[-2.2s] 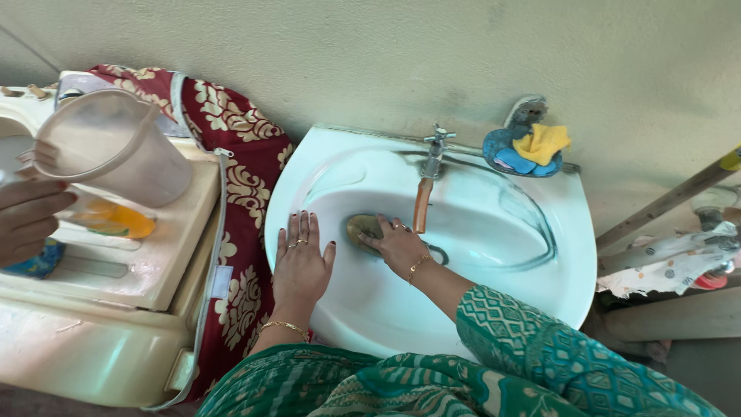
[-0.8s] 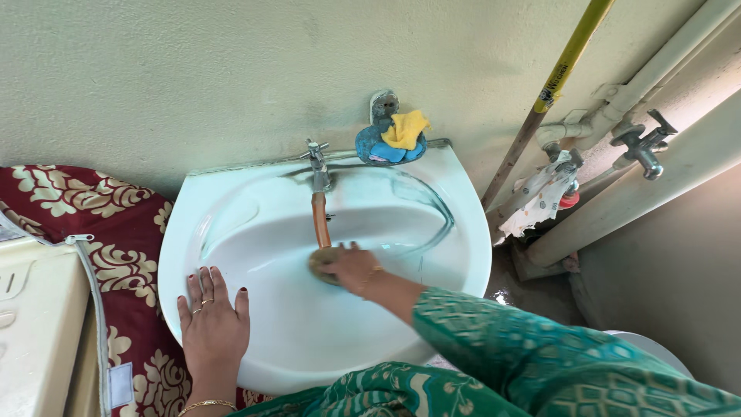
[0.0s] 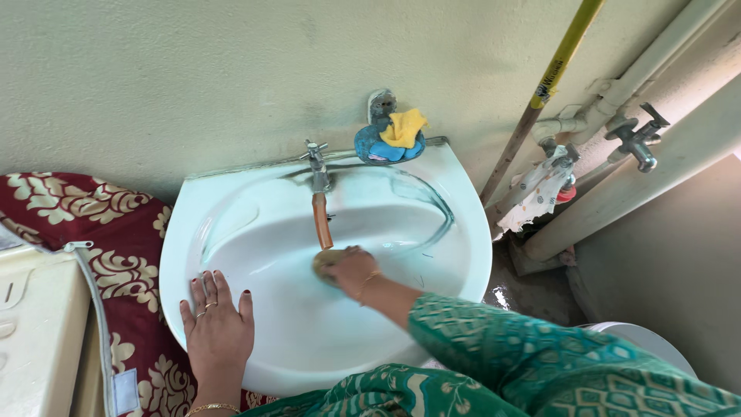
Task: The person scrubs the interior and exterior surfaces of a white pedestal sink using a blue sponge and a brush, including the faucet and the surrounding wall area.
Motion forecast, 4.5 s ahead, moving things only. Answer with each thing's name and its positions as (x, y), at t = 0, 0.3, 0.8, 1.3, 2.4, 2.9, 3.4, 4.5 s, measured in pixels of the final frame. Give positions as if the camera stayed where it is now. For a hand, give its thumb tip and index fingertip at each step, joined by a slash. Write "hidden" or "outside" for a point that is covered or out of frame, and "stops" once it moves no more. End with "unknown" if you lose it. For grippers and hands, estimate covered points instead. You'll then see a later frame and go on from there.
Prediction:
oval scrub brush with blue bristles: (333, 266) (285, 285) (341, 261) (362, 249) (327, 287) (341, 265) (339, 263) (320, 280)
right hand: (338, 275)/(323, 272) (304, 303)/(280, 289) (342, 296)/(338, 263) (365, 284)/(355, 251) (346, 311)/(329, 277) (361, 295)/(333, 268) (357, 294)/(333, 268) (344, 304)/(309, 279)

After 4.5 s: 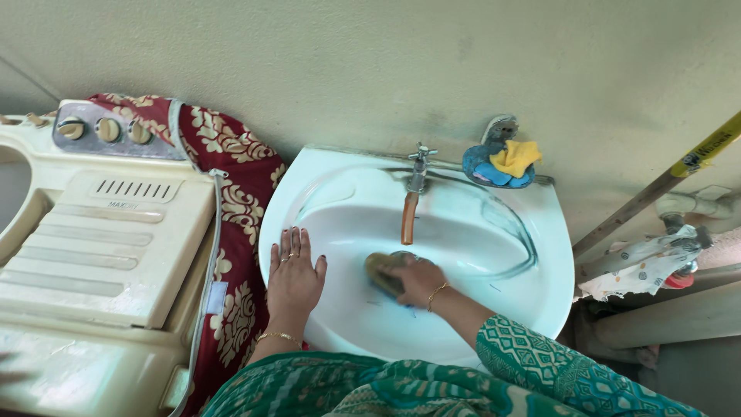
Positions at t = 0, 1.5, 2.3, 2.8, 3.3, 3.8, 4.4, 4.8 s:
oval scrub brush with blue bristles: (388, 275) (393, 284) (388, 296) (395, 288) (395, 301) (395, 297) (425, 283) (424, 278)
left hand: (320, 258)/(301, 230) (348, 276)/(325, 241) (372, 306)/(354, 260) (377, 312)/(359, 271) stops
right hand: (403, 305)/(379, 270) (405, 313)/(389, 277) (392, 311)/(394, 289) (395, 318)/(400, 283) (403, 331)/(407, 294) (401, 329)/(402, 290) (423, 313)/(426, 275) (423, 318)/(427, 273)

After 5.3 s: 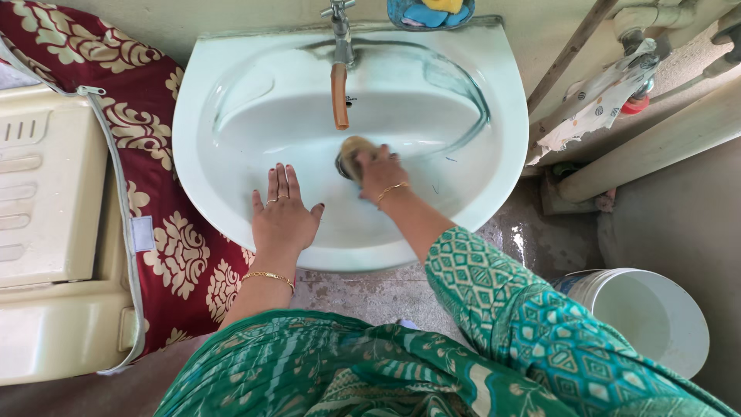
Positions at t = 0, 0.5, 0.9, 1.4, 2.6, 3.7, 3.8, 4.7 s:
oval scrub brush with blue bristles: (359, 160) (401, 148) (384, 161) (363, 200) (393, 153) (256, 129) (265, 94) (247, 79)
left hand: (319, 205)/(286, 166) (284, 195)/(245, 152) (283, 190)/(241, 148) (282, 191)/(243, 147) (277, 192)/(240, 146) (269, 183)/(230, 146) stops
right hand: (359, 202)/(356, 158) (416, 168)/(409, 138) (392, 194)/(389, 149) (384, 230)/(363, 187) (399, 189)/(402, 143) (269, 175)/(255, 129) (275, 142)/(259, 95) (259, 116)/(238, 73)

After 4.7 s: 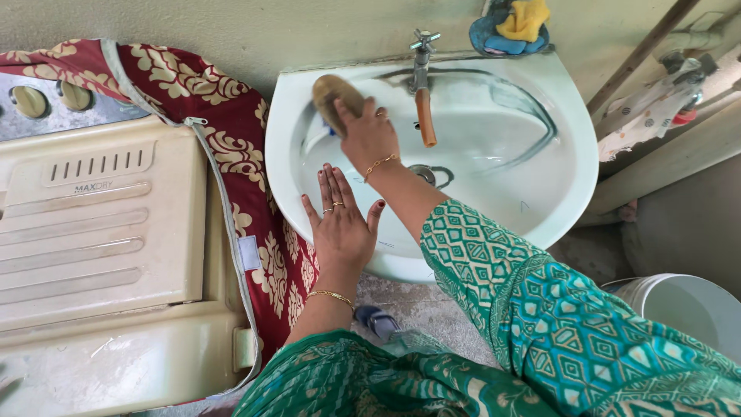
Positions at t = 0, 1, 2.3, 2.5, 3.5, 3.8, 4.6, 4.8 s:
oval scrub brush with blue bristles: (339, 105) (458, 163) (473, 69) (471, 71) (555, 88) (563, 90) (555, 174) (551, 184)
left hand: (380, 200)/(334, 170) (372, 207)/(325, 179) (377, 202)/(328, 174) (376, 202)/(328, 174) (374, 206)/(330, 178) (374, 205)/(330, 177) (365, 203)/(322, 181) (366, 200)/(322, 177)
right hand: (347, 139)/(332, 100) (475, 192)/(457, 168) (484, 101)/(490, 65) (484, 101)/(490, 64) (571, 119)/(565, 73) (580, 127)/(575, 82) (571, 205)/(552, 167) (567, 209)/(549, 177)

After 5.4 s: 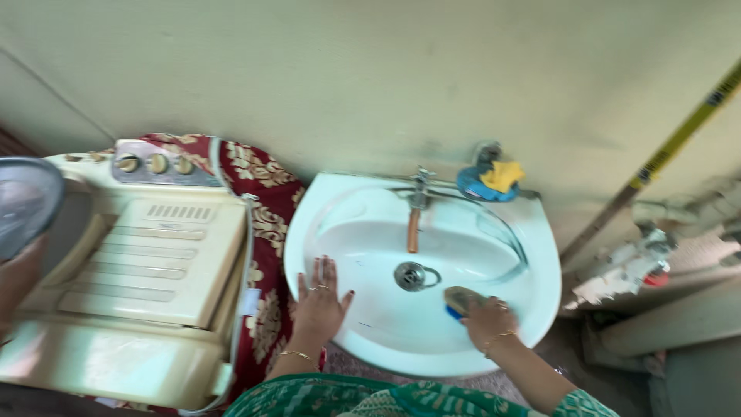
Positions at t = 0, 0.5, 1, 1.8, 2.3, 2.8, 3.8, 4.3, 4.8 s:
oval scrub brush with blue bristles: (465, 305) (332, 293) (342, 212) (336, 211) (318, 214) (316, 209) (322, 180) (337, 181) (323, 201)
left hand: (351, 291)/(331, 260) (311, 269)/(290, 250) (318, 264)/(292, 238) (323, 265)/(298, 236) (306, 262)/(287, 229) (318, 264)/(298, 229) (334, 250)/(299, 229) (347, 253)/(308, 235) (344, 248)/(312, 229)
right hand: (463, 321)/(473, 300) (332, 311)/(345, 286) (338, 235)/(341, 207) (329, 234)/(330, 202) (312, 236)/(315, 207) (314, 228)/(308, 200) (330, 201)/(313, 178) (333, 206)/(328, 175) (331, 222)/(317, 192)

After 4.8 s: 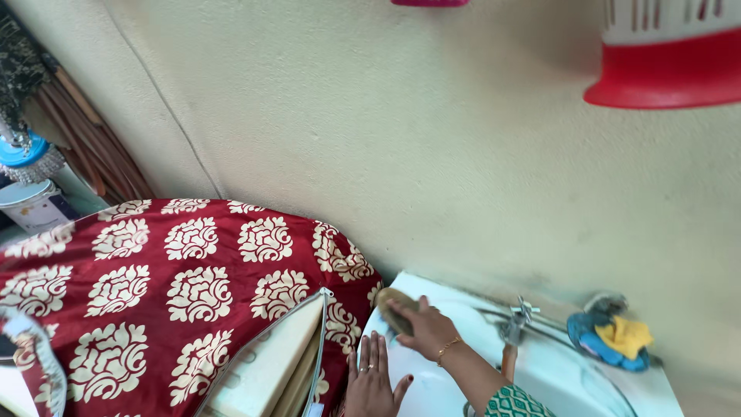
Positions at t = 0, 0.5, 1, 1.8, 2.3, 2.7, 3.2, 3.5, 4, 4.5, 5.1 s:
oval scrub brush with blue bristles: (398, 312) (379, 336) (381, 313) (425, 302) (431, 299) (435, 302) (435, 305) (415, 313) (430, 314) (381, 358) (416, 330)
left hand: (409, 374)/(376, 337) (389, 364)/(361, 327) (390, 375)/(352, 340) (389, 375)/(357, 339) (386, 374)/(355, 341) (387, 374)/(358, 340) (386, 375)/(358, 340) (386, 375)/(359, 340) (384, 372)/(359, 338) (367, 368)/(356, 334) (374, 375)/(361, 339)
right hand: (401, 338)/(395, 299) (380, 370)/(380, 327) (373, 343)/(377, 303) (407, 327)/(419, 295) (417, 326)/(430, 292) (422, 327)/(436, 292) (416, 329)/(438, 294) (400, 341)/(413, 300) (406, 338)/(434, 301) (370, 397)/(381, 347) (401, 356)/(415, 318)

